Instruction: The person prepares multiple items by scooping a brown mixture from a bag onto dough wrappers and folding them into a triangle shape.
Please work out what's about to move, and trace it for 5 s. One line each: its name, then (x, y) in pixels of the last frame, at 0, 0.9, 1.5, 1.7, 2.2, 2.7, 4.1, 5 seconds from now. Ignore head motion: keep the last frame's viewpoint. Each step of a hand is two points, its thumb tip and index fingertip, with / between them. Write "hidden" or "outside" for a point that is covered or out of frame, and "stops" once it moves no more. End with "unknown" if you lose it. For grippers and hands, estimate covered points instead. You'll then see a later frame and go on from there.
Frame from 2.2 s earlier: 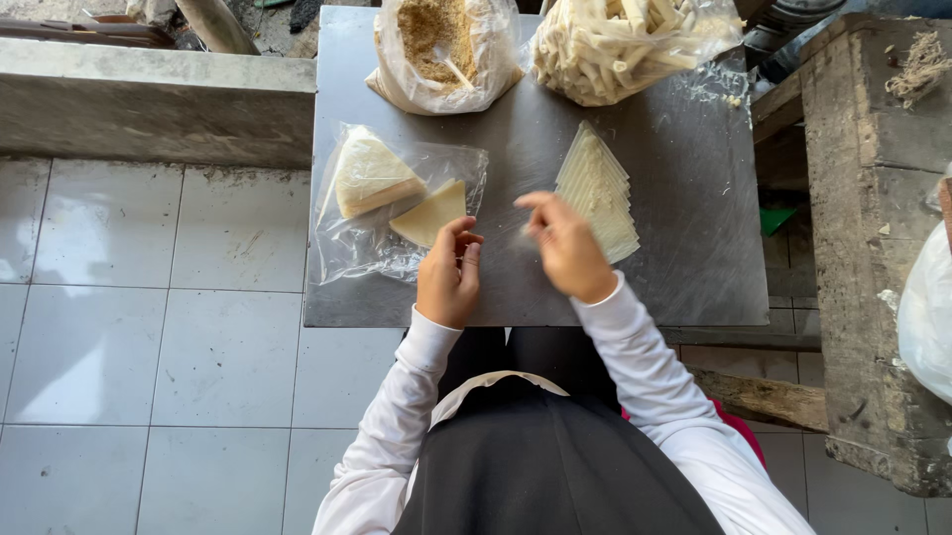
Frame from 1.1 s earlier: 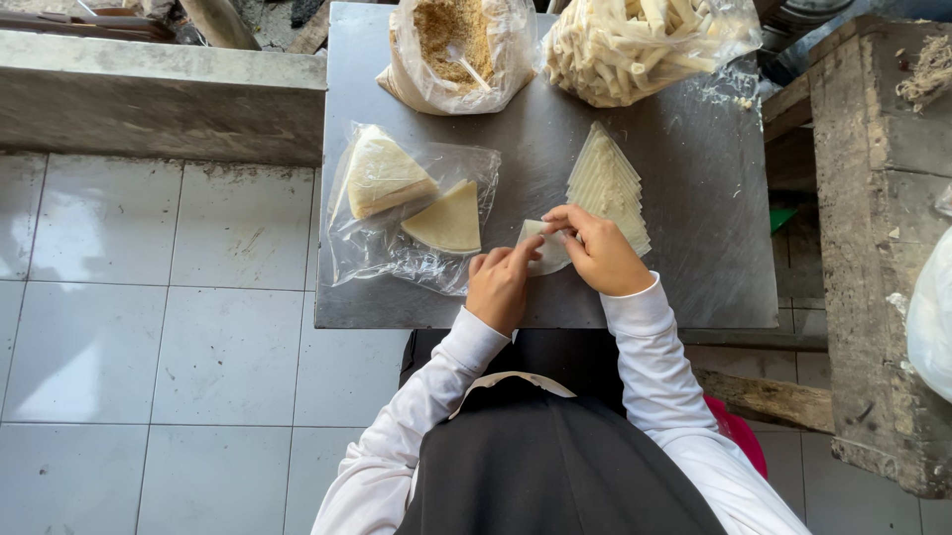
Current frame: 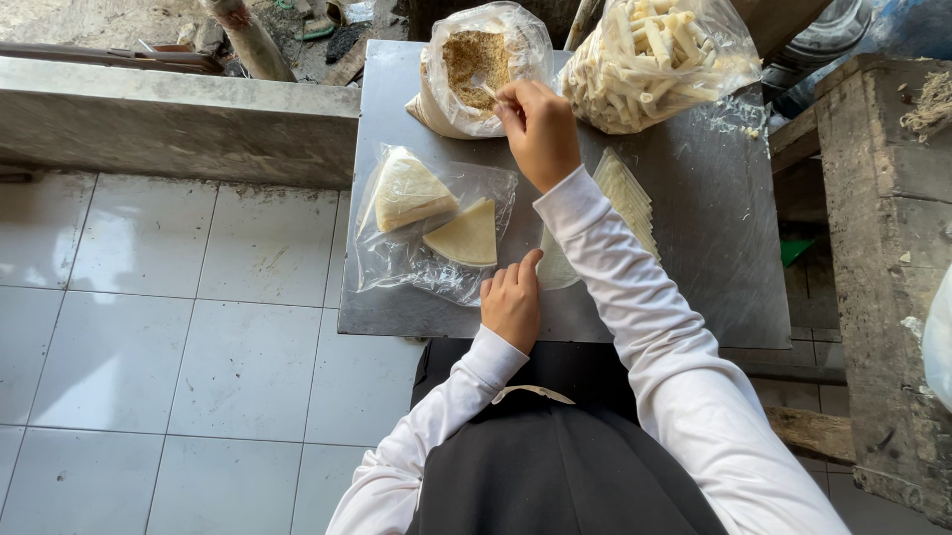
clear plastic spoon: (489, 92) (499, 82) (543, 91) (585, 147) (586, 263) (592, 270) (521, 83) (521, 83)
left hand: (535, 277)/(538, 251) (529, 281)/(528, 245) (529, 283)/(518, 246) (527, 284)/(517, 247) (531, 283)/(520, 247) (534, 281)/(522, 244) (546, 285)/(539, 249) (552, 282)/(546, 245)
right hand: (496, 106)/(502, 98) (517, 78)/(508, 74) (590, 95)/(580, 86) (640, 151)/(626, 144) (622, 261)/(611, 257) (628, 268)/(617, 266) (605, 253)/(606, 242) (566, 281)/(570, 275)

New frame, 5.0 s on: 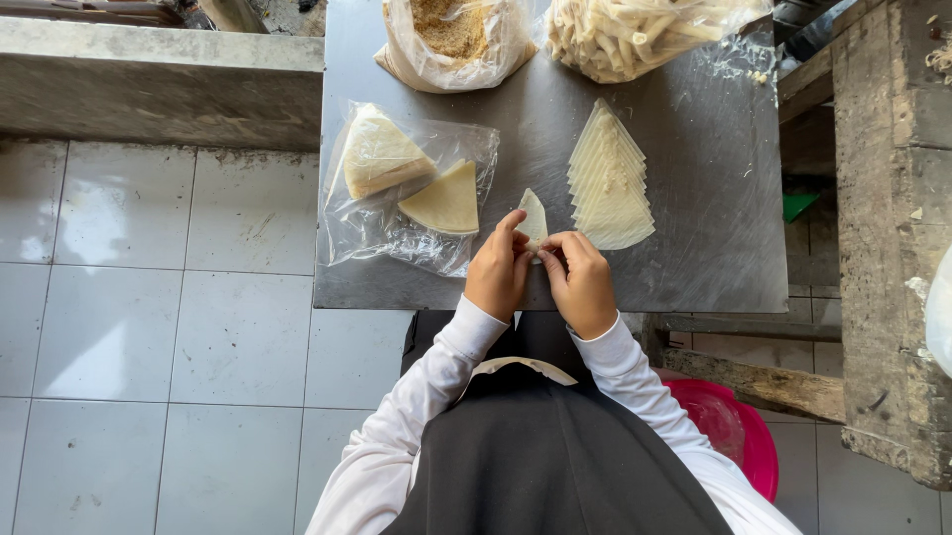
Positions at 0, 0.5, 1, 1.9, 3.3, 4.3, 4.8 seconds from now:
triangular dough wrapper: (533, 229) (531, 228) (529, 223) (530, 219) (525, 217) (517, 198) (526, 182)
left hand: (529, 252)/(521, 212) (515, 258)/(519, 216) (522, 246)/(524, 218) (519, 241)/(528, 219) (521, 230)/(517, 211) (508, 179)/(478, 133) (506, 199)/(483, 155)
right hand: (542, 250)/(546, 245) (547, 256)/(539, 243) (537, 257)/(533, 244) (540, 245)/(545, 237) (537, 227)/(540, 221) (515, 175)/(534, 157) (535, 184)/(536, 175)

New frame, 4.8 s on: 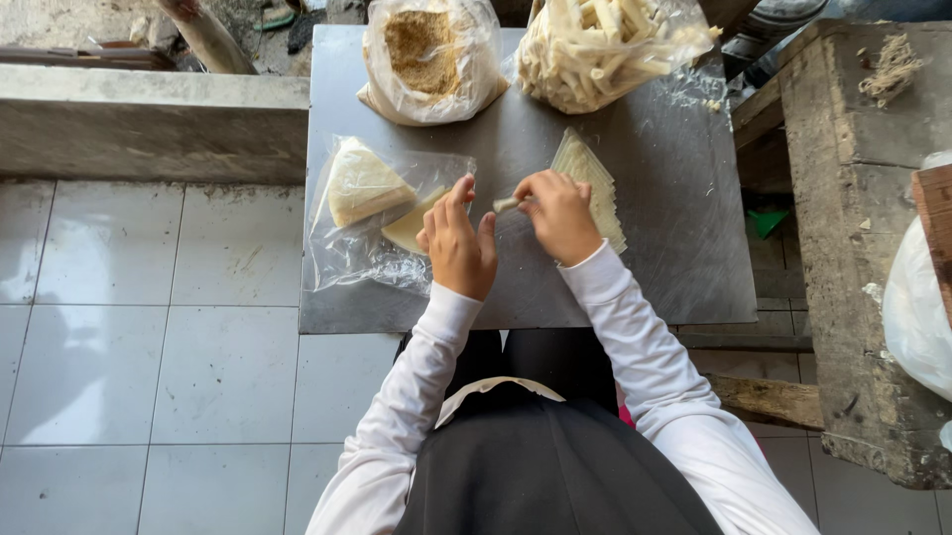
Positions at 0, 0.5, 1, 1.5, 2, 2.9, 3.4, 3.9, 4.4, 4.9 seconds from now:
clear plastic spoon: (463, 62) (463, 62) (435, 47) (424, 41) hidden hidden hidden hidden (473, 18) (474, 73)
left hand: (490, 219)/(466, 178) (397, 84)/(338, 63) (419, 76)/(353, 50) (417, 85)/(365, 55) (409, 53)/(349, 22) (393, 29)/outside (384, 12)/outside (424, 72)/(353, 11) (465, 155)/(471, 122) (550, 251)/(549, 220)
right hand: (516, 204)/(517, 195) (543, 14)/outside (440, 34)/(448, 34) (431, 30)/(428, 22) outside (483, 3)/(470, 5) outside (535, 59)/(547, 38) outside (588, 215)/(592, 213)

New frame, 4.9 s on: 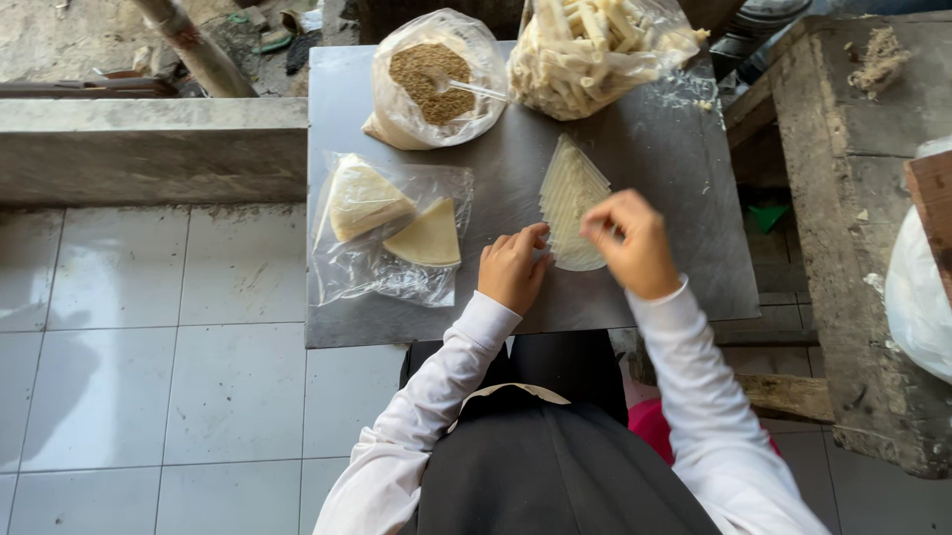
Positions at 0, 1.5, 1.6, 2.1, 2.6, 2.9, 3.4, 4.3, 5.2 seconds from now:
triangular dough wrapper: hidden (647, 167) (632, 176) (518, 214) (517, 232) stops
left hand: (548, 259)/(545, 229) (551, 256)/(557, 232) (544, 246)/(547, 227) (464, 240)/(464, 221) (493, 255)/(469, 226) (497, 260)/(479, 224) (499, 252)/(490, 222) (498, 251)/(485, 224) (499, 253)/(476, 220)
right hand: (584, 223)/(587, 221) (667, 122)/(659, 122) (650, 131)/(640, 130) (517, 208)/(511, 205) (516, 193)/(527, 170) (501, 117)/(518, 83) (474, 90)/(471, 64) (502, 69)/(488, 66) (543, 63)/(526, 69)

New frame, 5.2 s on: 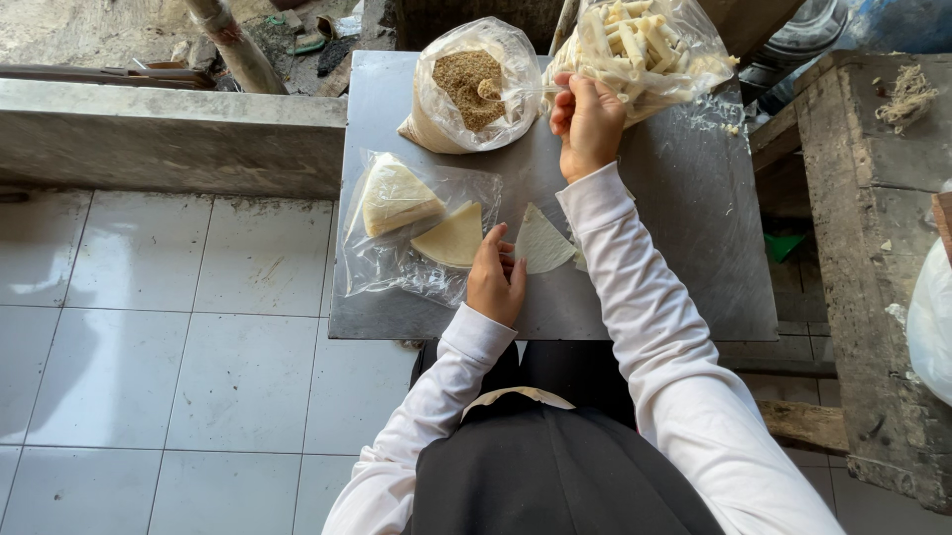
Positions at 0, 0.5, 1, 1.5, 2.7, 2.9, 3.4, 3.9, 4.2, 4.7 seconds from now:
clear plastic spoon: (522, 92) (582, 211) (566, 237) (580, 239) (492, 85) stops
left hand: (522, 261)/(502, 227) (517, 256)/(501, 226) (518, 255)/(501, 224) (518, 253)/(500, 224) (530, 257)/(509, 223) (532, 256)/(510, 224) (534, 256)/(516, 220) (536, 256)/(518, 218) (529, 266)/(532, 226) (530, 249)/(530, 230)
right hand: (578, 76)/(561, 82) (627, 195)/(612, 199) (598, 221)/(585, 224) (612, 227)/(600, 228) (551, 119)/(561, 90) (578, 227)/(585, 213) (571, 252)/(579, 246) (551, 261)/(553, 247) (555, 260)/(550, 249) (546, 262)/(545, 250)

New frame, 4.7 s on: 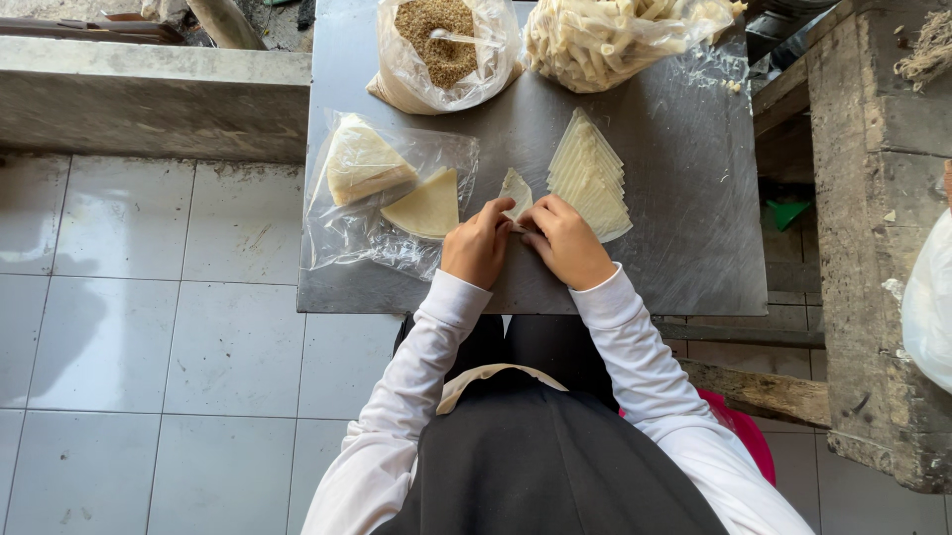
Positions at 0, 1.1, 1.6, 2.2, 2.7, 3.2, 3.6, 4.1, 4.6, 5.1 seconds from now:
triangular dough wrapper: (515, 204) (517, 206) (515, 199) (516, 199) (514, 199) (515, 192) (517, 177) (512, 172) hidden hidden
left hand: (508, 222)/(508, 202) (505, 215)/(509, 189) (512, 213)/(508, 193) (514, 210)/(509, 194) (504, 207)/(506, 192) (505, 193)/(474, 147) (500, 171)/(491, 136) (502, 173)/(498, 151) (553, 241)/(553, 197) (561, 240)/(562, 212)
right hand: (526, 236)/(524, 222) (527, 215)/(529, 204) (523, 214)/(529, 209) (525, 215)/(529, 204) (528, 208)/(528, 199) (522, 188)/(537, 162) (520, 142)/(531, 132) (521, 174)/(520, 164) outside (527, 134)/(546, 96)

